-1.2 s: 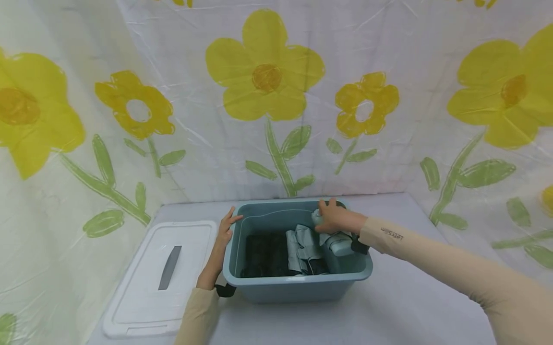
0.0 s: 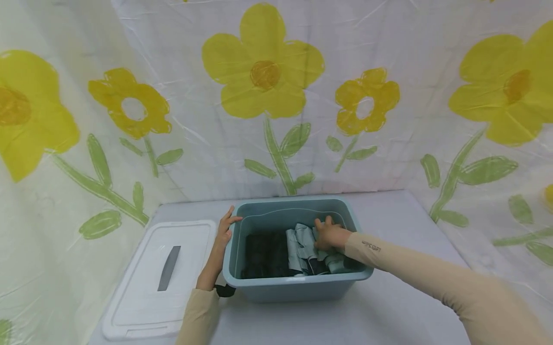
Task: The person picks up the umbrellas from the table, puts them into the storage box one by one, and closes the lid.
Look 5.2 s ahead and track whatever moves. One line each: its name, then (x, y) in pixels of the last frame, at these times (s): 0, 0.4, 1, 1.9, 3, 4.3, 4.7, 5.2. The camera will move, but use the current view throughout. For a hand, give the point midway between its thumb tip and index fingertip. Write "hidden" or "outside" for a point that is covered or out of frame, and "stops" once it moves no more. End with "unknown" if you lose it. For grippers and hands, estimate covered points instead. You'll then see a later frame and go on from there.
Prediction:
white storage box lid with gray handle: (168, 271) (168, 271) (168, 271) (168, 271) (168, 271) (164, 269) (163, 265) (165, 254)
right hand: (314, 234) (314, 235) (314, 239) (317, 216) (339, 207) (340, 207) unknown

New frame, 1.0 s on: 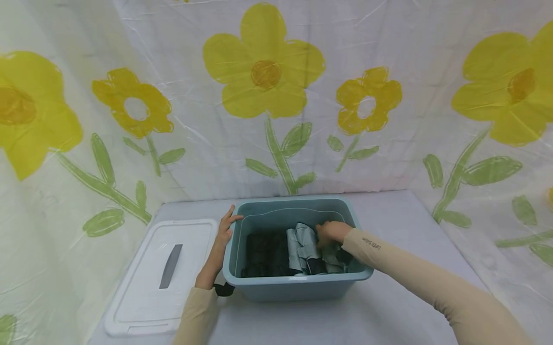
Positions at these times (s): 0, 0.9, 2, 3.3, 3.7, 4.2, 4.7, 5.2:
white storage box lid with gray handle: (169, 269) (169, 269) (170, 269) (165, 267) (165, 263) (166, 252) (168, 241) (176, 236)
right hand: (315, 239) (317, 216) (339, 207) (340, 207) unknown

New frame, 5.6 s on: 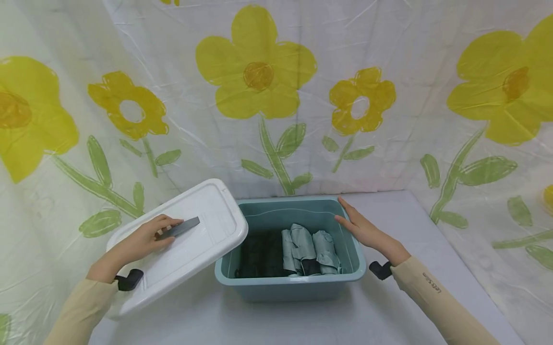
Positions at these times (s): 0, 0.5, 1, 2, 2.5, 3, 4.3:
white storage box lid with gray handle: (179, 235) (187, 231) (199, 229) (226, 226) (243, 227) (258, 228) (289, 231)
left hand: (174, 232) (184, 227) (196, 225) (224, 222) (241, 225) (256, 226) (284, 229)

